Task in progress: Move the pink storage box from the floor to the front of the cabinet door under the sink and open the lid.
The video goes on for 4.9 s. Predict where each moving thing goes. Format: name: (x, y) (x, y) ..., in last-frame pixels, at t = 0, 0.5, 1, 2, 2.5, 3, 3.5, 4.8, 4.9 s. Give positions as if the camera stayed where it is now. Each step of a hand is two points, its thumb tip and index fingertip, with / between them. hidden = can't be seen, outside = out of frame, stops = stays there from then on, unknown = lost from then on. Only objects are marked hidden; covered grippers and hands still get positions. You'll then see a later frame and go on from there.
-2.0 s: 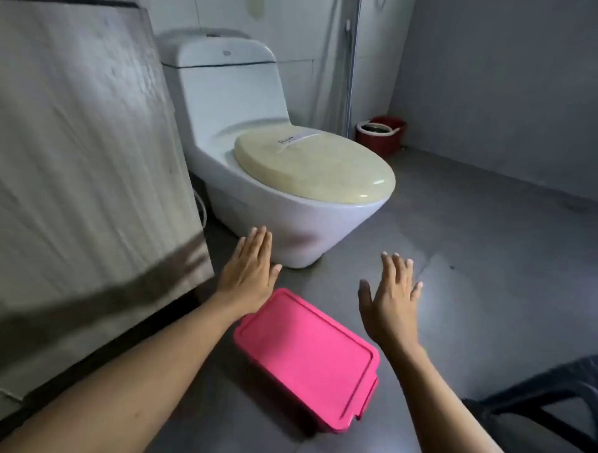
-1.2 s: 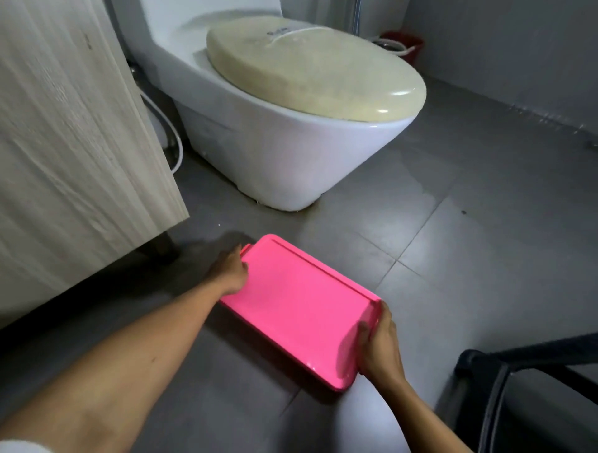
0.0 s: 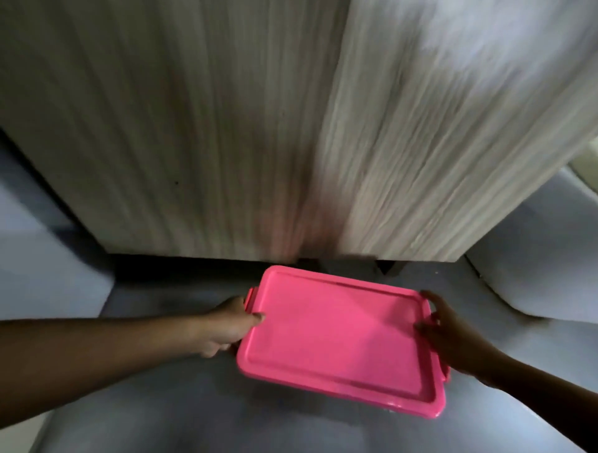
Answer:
pink plastic lid: (343, 338) (264, 341) (268, 334) (273, 333) (273, 330) (273, 330) (272, 332) (352, 335) (381, 338)
clear plastic storage box: (340, 353) (260, 353) (264, 339) (273, 344) (302, 324) stops
left hand: (262, 311)/(265, 309) (194, 333)/(196, 330) (201, 339)/(199, 333) (202, 325)/(187, 310) (203, 320)/(187, 305) (184, 322)/(189, 327) (177, 320)/(182, 326) (279, 316)/(270, 333) (309, 321)/(303, 329)
right hand: (423, 325)/(416, 294) (342, 315)/(340, 296) (335, 310)/(333, 292) (336, 306)/(339, 288) (337, 306)/(340, 288) (344, 305)/(342, 297) (359, 320)/(352, 328) (414, 308)/(416, 311) (442, 313)/(448, 317)

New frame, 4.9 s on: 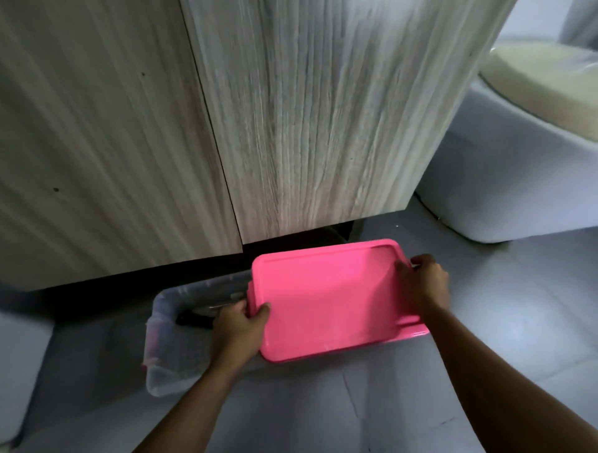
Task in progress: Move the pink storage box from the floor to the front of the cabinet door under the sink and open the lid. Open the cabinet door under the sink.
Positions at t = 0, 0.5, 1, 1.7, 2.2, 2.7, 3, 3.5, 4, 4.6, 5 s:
pink plastic lid: (335, 300) (411, 290) (395, 302) (380, 308) (367, 300) stops
wood-grain cabinet door: (332, 107) (332, 107) (332, 107) (332, 107) (332, 107) (332, 107) (332, 107) (353, 85) (415, 141) (540, 206) outside
left hand: (268, 304)/(264, 314) (340, 270)/(334, 266) (331, 262)/(334, 256) (339, 262)/(344, 259) (346, 260)/(330, 236) (292, 124)/(265, 71) outside outside unknown
right hand: (401, 261)/(409, 262) (473, 293)/(483, 298) (450, 324)/(477, 325) (429, 350)/(438, 363) (434, 285)/(453, 289) (393, 71)/(427, 68) outside outside unknown

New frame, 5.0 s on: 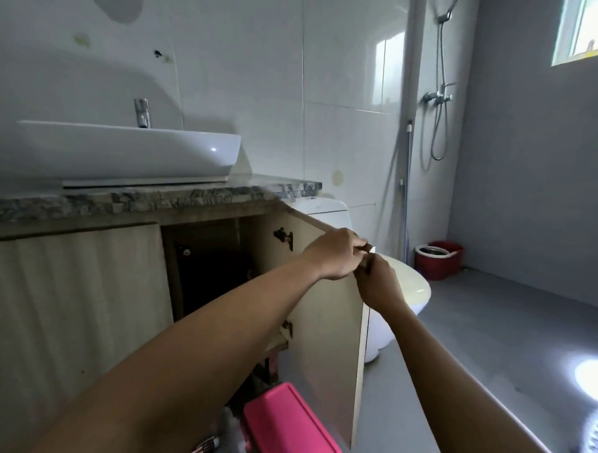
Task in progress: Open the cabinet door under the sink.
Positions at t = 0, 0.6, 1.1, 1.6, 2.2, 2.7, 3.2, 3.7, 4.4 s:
wood-grain cabinet door: (325, 322) (333, 317) (312, 300) stops
wood-grain cabinet door: (84, 332) (84, 332) (84, 332) (98, 340) (99, 344) (89, 364) (66, 385) (11, 430) outside
left hand: (360, 250)/(363, 251) (346, 252)/(357, 226) (186, 238)/(182, 210) (84, 259)/(70, 227) (69, 261)/(58, 229) (66, 248)/(35, 243) (44, 270)/(40, 273) outside outside
right hand: (361, 265)/(360, 274) (369, 258)/(385, 238) (265, 229)/(284, 204) (155, 260)/(175, 240) (152, 255)/(160, 249) (135, 282)/(137, 274) (88, 310)/(91, 317) outside outside

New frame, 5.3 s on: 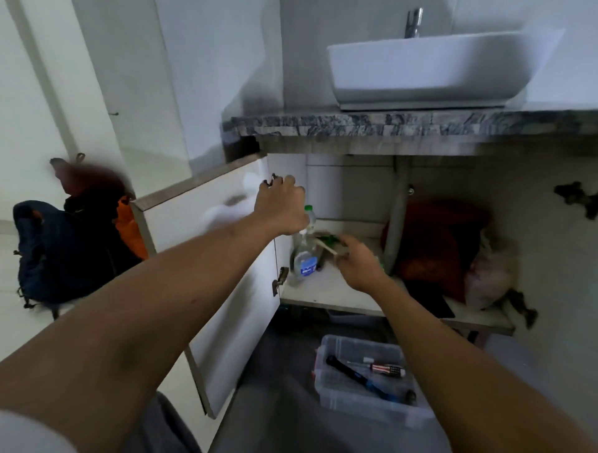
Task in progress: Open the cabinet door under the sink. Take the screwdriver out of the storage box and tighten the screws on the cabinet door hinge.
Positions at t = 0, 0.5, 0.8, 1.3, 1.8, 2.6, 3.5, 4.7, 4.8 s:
stars-and-stripes screwdriver: (381, 369) (381, 369) (381, 369) (378, 366) (379, 375) (365, 280) (304, 190) (299, 192) (300, 192)
left hand: (308, 214)/(297, 198) (351, 295)/(342, 281) (346, 332)/(338, 321) (333, 351)/(328, 332) (327, 349)/(329, 335) (297, 268)/(302, 257) (269, 222)/(265, 196) stops
right hand: (340, 256)/(334, 240) (393, 315)/(391, 299) (389, 349)/(386, 339) (376, 364)/(380, 367) (387, 377)/(385, 366) (379, 286)/(372, 276) (320, 194)/(315, 182) (314, 198)/(310, 184) (314, 197)/(310, 184)

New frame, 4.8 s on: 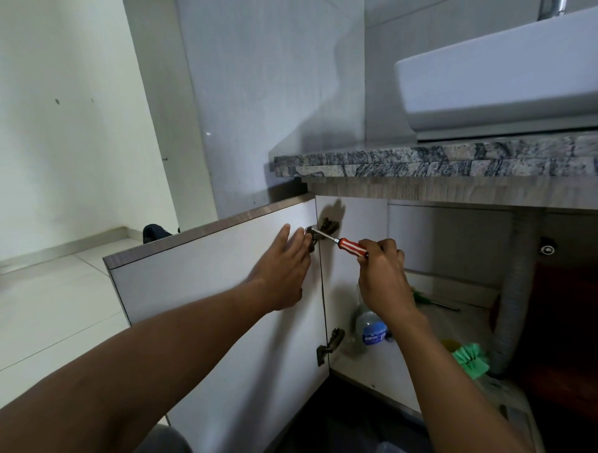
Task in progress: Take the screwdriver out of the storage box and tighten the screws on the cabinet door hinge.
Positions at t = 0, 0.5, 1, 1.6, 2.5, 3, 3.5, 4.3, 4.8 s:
right hand: (362, 257)/(361, 238) (363, 256)/(362, 238) (363, 257)/(363, 239) (363, 253)/(362, 234) (366, 241)/(371, 227) (361, 235)/(371, 228) (362, 228)/(372, 233) (361, 244)/(373, 250) (365, 232)/(374, 244)

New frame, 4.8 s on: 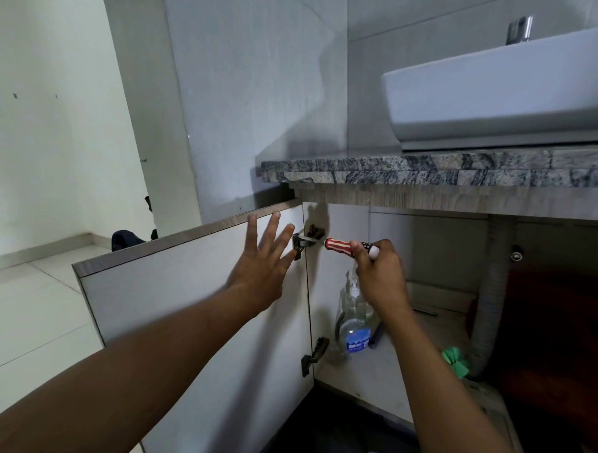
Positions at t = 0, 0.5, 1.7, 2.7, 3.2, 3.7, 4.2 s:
stars-and-stripes screwdriver: (338, 246) (338, 251) (340, 246) (339, 242) (338, 248) (344, 250) (343, 267)
right hand: (355, 239)/(363, 251) (355, 244)/(362, 261) (354, 242)/(362, 248) (353, 240)/(362, 245) (353, 238)/(358, 261) (358, 253)/(362, 250) (353, 271)/(357, 265)

